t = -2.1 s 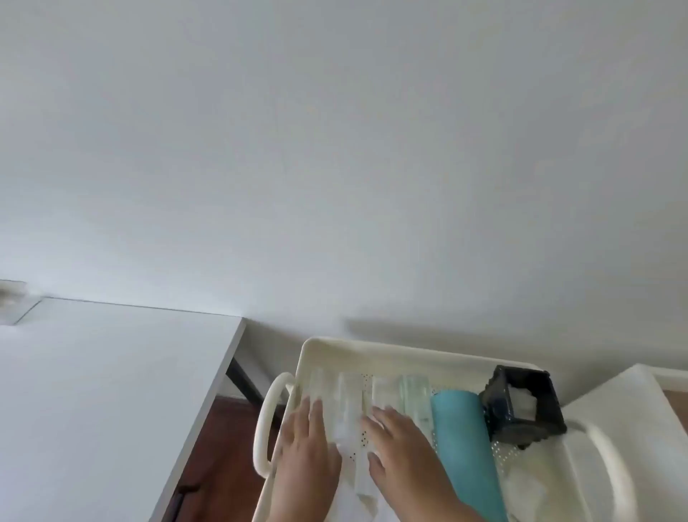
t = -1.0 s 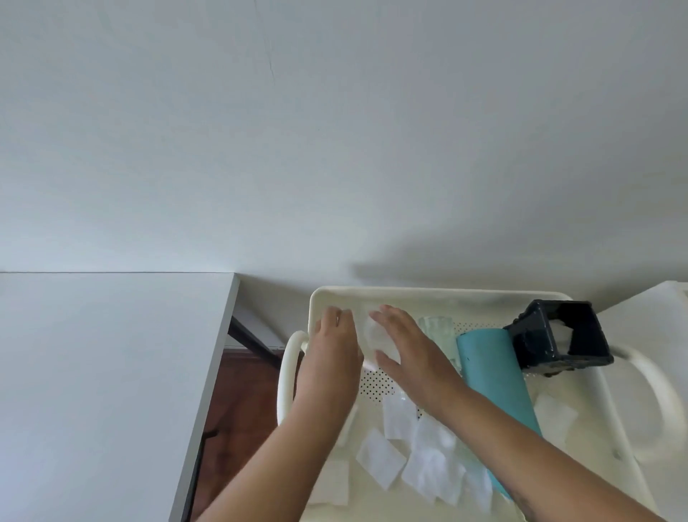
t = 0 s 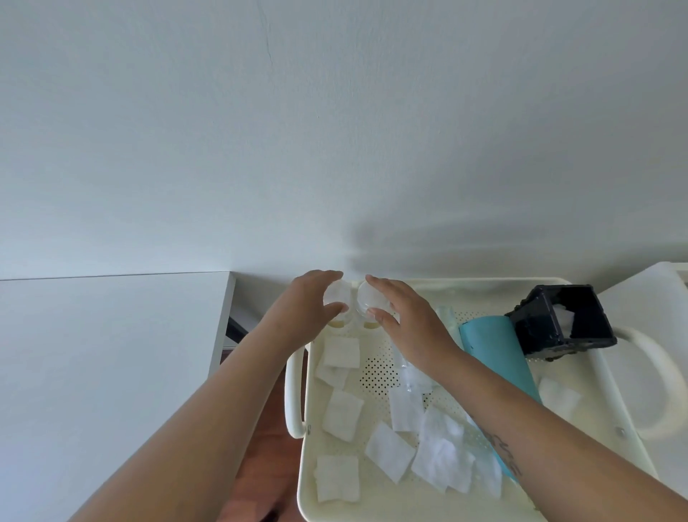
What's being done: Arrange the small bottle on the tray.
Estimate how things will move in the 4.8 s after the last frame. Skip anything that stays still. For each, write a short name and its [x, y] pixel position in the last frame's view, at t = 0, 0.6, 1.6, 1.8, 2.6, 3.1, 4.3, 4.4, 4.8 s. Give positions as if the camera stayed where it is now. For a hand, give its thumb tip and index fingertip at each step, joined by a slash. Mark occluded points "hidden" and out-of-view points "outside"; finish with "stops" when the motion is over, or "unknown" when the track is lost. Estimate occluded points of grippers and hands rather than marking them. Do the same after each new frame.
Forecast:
small clear bottle with white cap: [414, 372] [414, 372] [411, 339] [411, 340] [417, 340] [424, 319] [415, 311] [416, 312] [424, 312]
small greenish bottle with white cap: hidden hidden [438, 337] [442, 336] [450, 342] [448, 321] [444, 306] [445, 307] [454, 307]
left hand: [345, 303]/[341, 268] [351, 307]/[344, 265] [390, 429]/[416, 383] [394, 421]/[414, 383] [408, 380]/[415, 335] [416, 318]/[423, 285] [407, 310]/[418, 275] [406, 310]/[418, 274] [423, 321]/[429, 280]
right hand: [372, 308]/[368, 275] [396, 321]/[400, 285] [433, 399]/[431, 373] [440, 408]/[434, 380] [453, 354]/[446, 329] [451, 332]/[438, 300] [452, 312]/[445, 277] [454, 312]/[445, 278] [484, 349]/[478, 312]

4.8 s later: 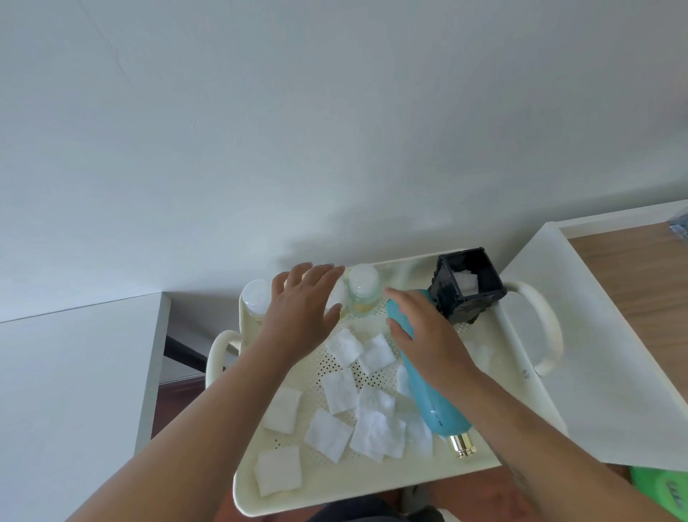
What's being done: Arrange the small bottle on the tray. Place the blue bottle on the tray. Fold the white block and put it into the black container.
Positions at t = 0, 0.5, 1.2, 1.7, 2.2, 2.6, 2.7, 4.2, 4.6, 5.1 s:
large blue bottle with gold pump: [426, 377] [433, 358] [433, 328] [410, 294] [406, 279] [407, 276] stops
white cotton pad: [375, 354] [375, 354] [375, 354] [375, 354] [375, 354] [375, 354] [375, 354] [355, 338] [373, 353] [371, 378]
white cotton pad: [273, 348] [273, 348] [273, 348] [273, 348] [273, 348] [273, 348] [273, 348] [301, 333] [327, 345] [359, 356]
white cotton pad: [266, 372] [266, 372] [266, 372] [266, 372] [266, 372] hidden hidden hidden [342, 369] hidden
white cotton pad: [344, 347] [344, 347] [344, 347] [344, 347] [344, 347] [344, 347] [344, 347] hidden [378, 373] [390, 376]
left hand: [338, 304]/[339, 265] [384, 378]/[371, 339] [373, 361]/[362, 328] [358, 305]/[355, 266] [353, 311]/[351, 270] [351, 314]/[350, 271] [353, 314]/[352, 268] [297, 345]/[301, 344] [323, 354]/[324, 364] [341, 366]/[341, 376]
right hand: [392, 319]/[383, 286] [417, 418]/[428, 362] [433, 372]/[437, 331] [398, 282]/[409, 255] [397, 282]/[407, 211] [401, 282]/[409, 216] [401, 280]/[414, 209] [364, 339]/[366, 340] [382, 351]/[384, 354] [379, 371]/[378, 372]

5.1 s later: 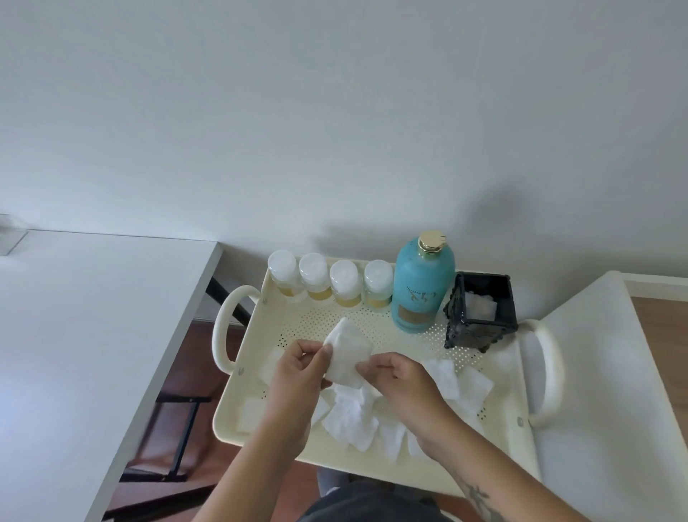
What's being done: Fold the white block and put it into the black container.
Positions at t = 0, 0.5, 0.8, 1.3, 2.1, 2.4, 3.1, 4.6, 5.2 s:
white cotton pad: [351, 366] [368, 365] [420, 343] [482, 297] [472, 303] [489, 294] hidden hidden hidden
white cotton pad: [347, 342] [364, 339] [366, 332] [407, 325] [419, 321] [448, 321] [480, 300] [485, 297] hidden
white cotton pad: hidden hidden hidden hidden hidden hidden [355, 370] [449, 329] [482, 297]
white cotton pad: [366, 362] [391, 371] [414, 381] stops
left hand: [328, 346]/[327, 356] [349, 347]/[344, 354] [348, 336]/[344, 340] [387, 326]/[385, 331] [398, 321]/[396, 325] [422, 315]/[423, 316] [370, 365]/[360, 349] [394, 341]/[388, 335] [343, 360]/[338, 347]
right hand: [359, 362]/[362, 364] [374, 372]/[375, 377] [432, 350]/[431, 352] [495, 297]/[495, 306] [487, 299]/[485, 320] [458, 321]/[454, 316] [491, 296]/[497, 298] [456, 322]/[466, 337] [485, 289]/[490, 282]

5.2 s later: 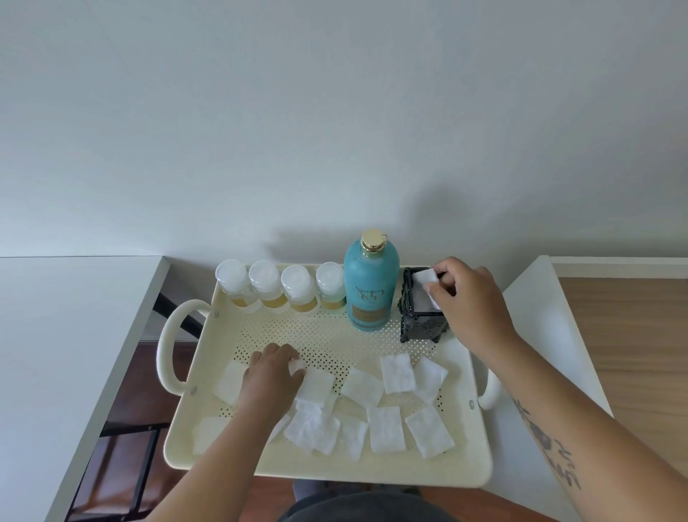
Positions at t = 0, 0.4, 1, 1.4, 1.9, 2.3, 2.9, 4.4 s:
white cotton pad: [297, 368] [298, 369] [307, 344] [345, 337] [398, 300] [425, 288] [426, 293] hidden
white cotton pad: [315, 386] [315, 386] [315, 386] [315, 386] [315, 386] [315, 386] [320, 382] [425, 290]
left hand: [302, 366]/[297, 353] [301, 361]/[301, 363] [303, 322]/[292, 330] [336, 319]/[338, 319] [344, 336]/[334, 321] [316, 373]/[306, 361] [312, 373]/[309, 366] [319, 386]/[320, 376]
right hand: [429, 282]/[433, 275] [429, 278]/[431, 269] [415, 297]/[429, 310] [384, 313]/[390, 307] [416, 296]/[415, 301] [449, 289]/[447, 296] [408, 302]/[424, 318] [433, 282]/[440, 294]

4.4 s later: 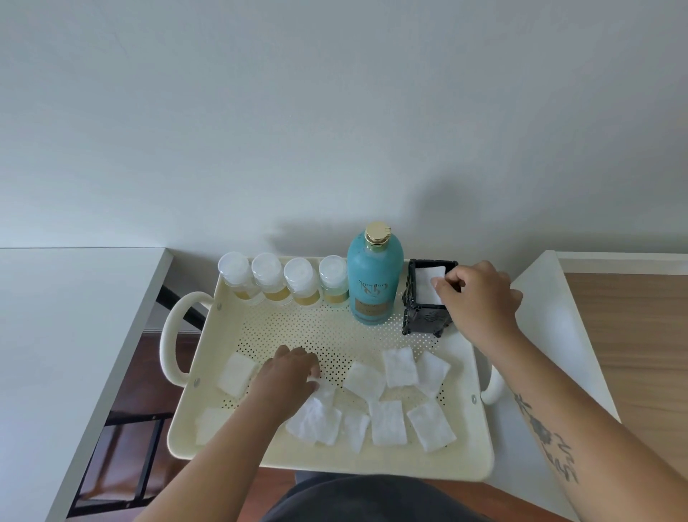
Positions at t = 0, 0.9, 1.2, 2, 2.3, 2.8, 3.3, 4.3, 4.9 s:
white cotton pad: [307, 415] [342, 324] [362, 317] [434, 278] [433, 287] [428, 282] [426, 284] hidden hidden
white cotton pad: hidden [307, 386] [307, 386] [307, 386] [306, 386] [309, 375] [312, 338] [434, 284] [430, 287]
white cotton pad: [328, 424] [328, 424] [328, 424] [328, 424] [328, 424] [328, 424] [325, 363] [333, 362] [320, 340]
left hand: [321, 379]/[322, 369] [329, 321]/[326, 322] [356, 315]/[352, 317] [314, 349]/[316, 345] [298, 376]/[304, 365] [295, 368]/[299, 367] [297, 338]/[300, 336] [336, 375]/[324, 346] [316, 354]/[313, 370]
right hand: [437, 276]/[445, 289] [422, 286]/[428, 294] [374, 317]/[376, 315] [443, 266]/[444, 272] [436, 273]/[436, 276] [421, 295]/[430, 302] [420, 293]/[426, 302] [444, 275]/[447, 289] [417, 293]/[428, 310]

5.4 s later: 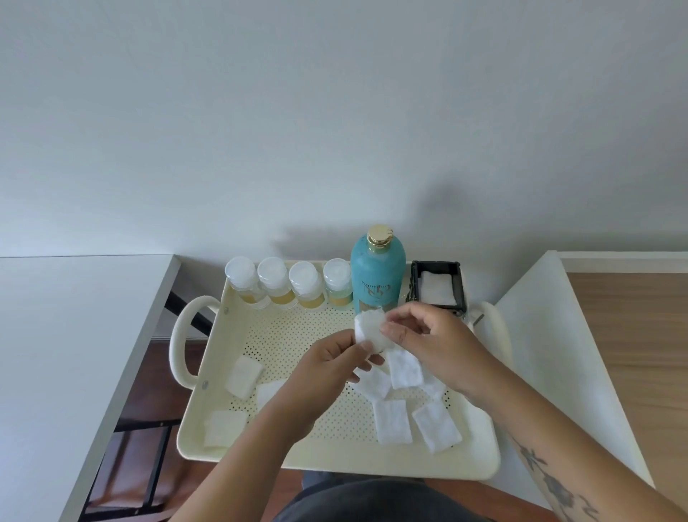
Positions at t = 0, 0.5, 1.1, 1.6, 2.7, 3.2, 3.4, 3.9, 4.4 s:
white cotton pad: [372, 330] [431, 285] [432, 285] [434, 286] [434, 280] hidden hidden hidden hidden
white cotton pad: [351, 411] [351, 411] [348, 355] [345, 346] [378, 315] [436, 287] [438, 287] [432, 284] [431, 285]
white cotton pad: [243, 377] [243, 377] [243, 377] [243, 377] [243, 377] [243, 377] [246, 373] [253, 364] [273, 344]
left hand: [368, 342]/[383, 351] [347, 346]/[347, 343] [337, 354]/[333, 352] [337, 346]/[332, 350] [370, 322]/[368, 326] [310, 330]/[308, 330] [266, 347]/[262, 341] [250, 365]/[241, 358] [275, 341]/[269, 346]
right hand: [381, 326]/[382, 322] [448, 274]/[446, 283] [451, 288]/[445, 287] [455, 282]/[455, 293] [412, 299]/[416, 297] [444, 270]/[444, 278] [445, 274]/[445, 276] [430, 294]/[435, 304] [419, 294]/[432, 308]

